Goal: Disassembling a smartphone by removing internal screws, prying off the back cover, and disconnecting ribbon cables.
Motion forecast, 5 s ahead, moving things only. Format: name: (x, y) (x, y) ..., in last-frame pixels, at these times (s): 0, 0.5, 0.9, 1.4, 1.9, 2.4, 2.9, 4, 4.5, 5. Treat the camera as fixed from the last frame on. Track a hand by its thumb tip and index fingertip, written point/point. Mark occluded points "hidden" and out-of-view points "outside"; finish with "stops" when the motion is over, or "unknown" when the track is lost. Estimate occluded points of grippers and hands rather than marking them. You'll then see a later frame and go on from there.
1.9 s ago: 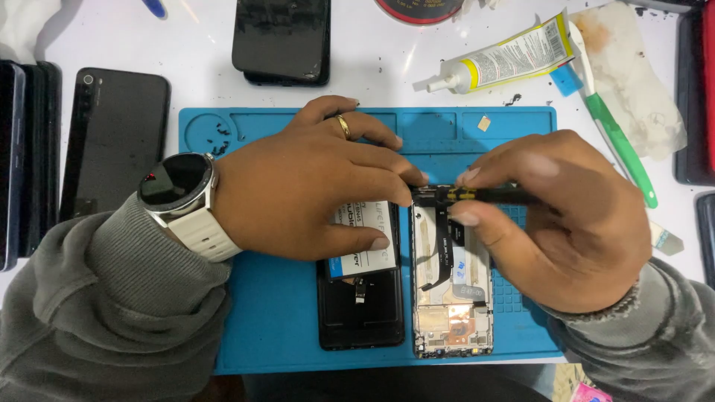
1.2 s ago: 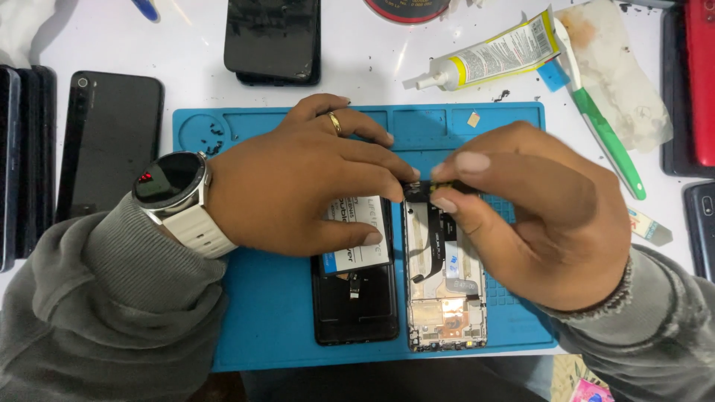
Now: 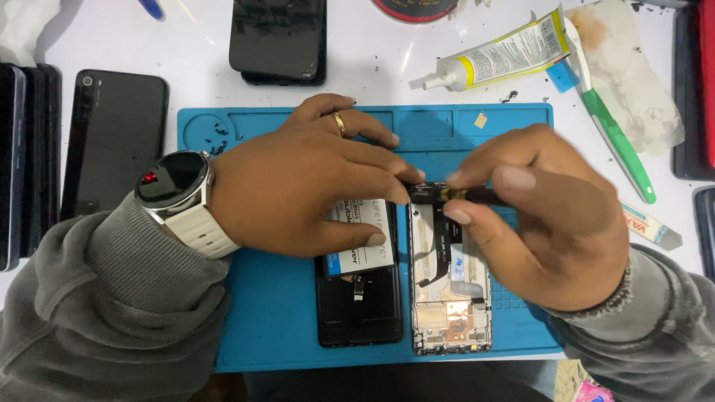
black and yellow screwdriver: (469, 194) (480, 199) (477, 200) (521, 176) (648, 97) (530, 133) (527, 127) (514, 139) (515, 139) (487, 197)
left hand: (376, 244)/(403, 206) (377, 241)/(403, 206) (383, 234)/(400, 194) (388, 225)/(407, 187) (403, 187)/(390, 200) (393, 167)/(391, 195) (408, 180)/(407, 173) (370, 172)/(385, 183) (372, 286)/(387, 260) (391, 248)/(410, 236)
right hand: (458, 206)/(503, 175) (465, 222)/(514, 151) (463, 221)/(532, 181) (513, 188)/(632, 97) (641, 106)/(640, 75) (540, 163)/(583, 48) (534, 158)/(581, 43) (526, 170)/(571, 49) (527, 170)/(574, 50) (474, 219)/(465, 173)

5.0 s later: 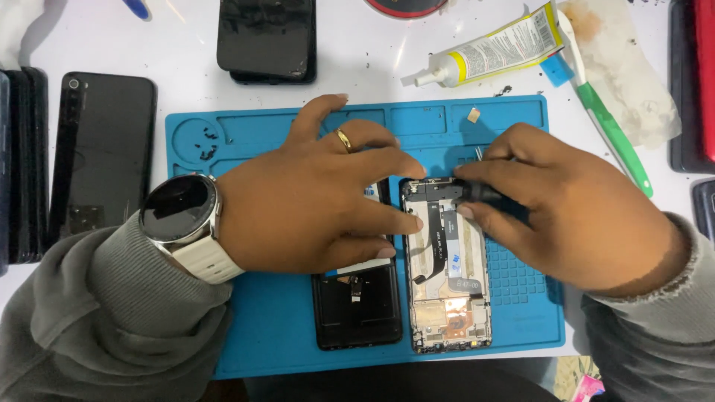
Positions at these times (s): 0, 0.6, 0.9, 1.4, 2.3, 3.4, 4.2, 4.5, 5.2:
black and yellow screwdriver: (483, 193) (460, 208) (466, 205) (484, 192) (458, 333) (514, 193) (466, 213) (461, 216) (447, 219)
black plastic speaker cover: (438, 190) (438, 190) (438, 190) (445, 181) (372, 271) (346, 284) stops
left hand: (386, 246)/(405, 234) (384, 250)/(403, 235) (383, 247)/(403, 237) (395, 220)/(391, 207) (344, 312)/(376, 282) (380, 240)/(396, 216) (382, 237)/(394, 215) stops
right hand: (470, 215)/(460, 169) (476, 208)/(470, 177) (477, 210)/(469, 175) (502, 199)/(485, 155) (437, 290)/(415, 271) (491, 194)/(478, 174) (448, 208)/(447, 198) (446, 211)/(445, 200) (446, 217)/(453, 197)

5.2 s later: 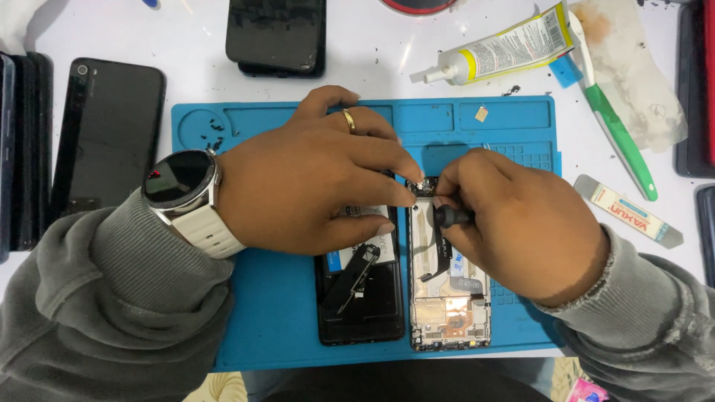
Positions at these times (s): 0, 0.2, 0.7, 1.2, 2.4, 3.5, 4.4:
black and yellow screwdriver: (452, 217) (451, 217) (478, 196) (504, 127) (521, 106) stops
curved metal tweezers: (496, 151) (496, 151) (496, 151) (496, 151) (511, 200) (468, 188) (465, 194)
right hand: (452, 215)/(460, 195) (451, 214)/(460, 194) (480, 208)/(462, 189) (516, 145)/(526, 104) (516, 217)/(484, 183) (507, 196)/(473, 173) (499, 210)/(469, 188)

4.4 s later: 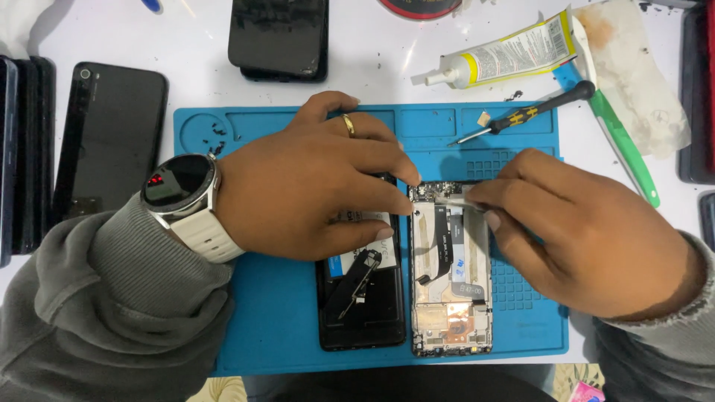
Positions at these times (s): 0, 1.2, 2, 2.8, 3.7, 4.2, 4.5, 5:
curved metal tweezers: (467, 203) (483, 203) (479, 208) (472, 198) (472, 189) (466, 194) stops
right hand: (501, 217)/(470, 195) (505, 226)/(475, 187) (497, 230)/(487, 204) (511, 214)/(475, 190) (506, 203)/(480, 181) (499, 202)/(472, 190) (499, 198)/(477, 183) (506, 198)/(472, 181)

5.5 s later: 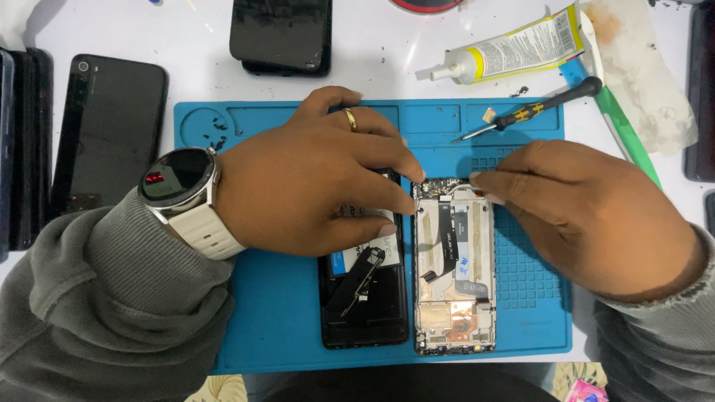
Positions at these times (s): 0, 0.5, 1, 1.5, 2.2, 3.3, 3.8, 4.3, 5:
curved metal tweezers: (468, 188) (468, 195) (469, 218) (412, 237) (531, 162) (489, 184) stops
black ribbon cable: (447, 240) (448, 240) (443, 278) (380, 289) (392, 303) stops
left hand: (389, 229)/(403, 215) (389, 231)/(403, 216) (389, 228)/(404, 216) (388, 228)/(398, 213) (388, 223)/(408, 206) (384, 229)/(413, 205) (381, 230)/(413, 204) (380, 235)/(408, 215) (376, 235)/(406, 216)
right hand: (506, 199)/(479, 180) (502, 200)/(477, 190) (503, 221)/(482, 217) (447, 239)/(428, 228) (523, 162)/(516, 146) (503, 192)/(498, 185) (500, 193)/(501, 181) (505, 193)/(497, 185) (495, 197)/(489, 187)

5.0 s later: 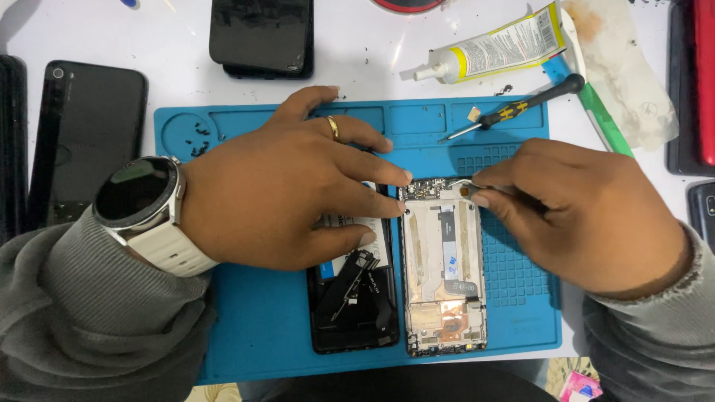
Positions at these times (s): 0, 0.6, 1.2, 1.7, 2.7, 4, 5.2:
curved metal tweezers: (474, 184) (493, 181) (517, 164) (400, 298) (526, 161) (498, 180) (494, 208)
small circuit board: (433, 189) (435, 188) (465, 158) (373, 300) stops
left hand: (363, 238)/(394, 217) (365, 236)/(394, 219) (370, 234)/(393, 219) (370, 233)/(391, 217) (368, 231)/(399, 214) (367, 236)/(406, 205) (373, 224)/(389, 198)
right hand: (482, 196)/(476, 186) (463, 206)/(469, 161) (489, 167)/(503, 163) (409, 297)/(393, 283) (504, 163)/(504, 137) (469, 218)/(491, 192) (487, 243)/(435, 198)

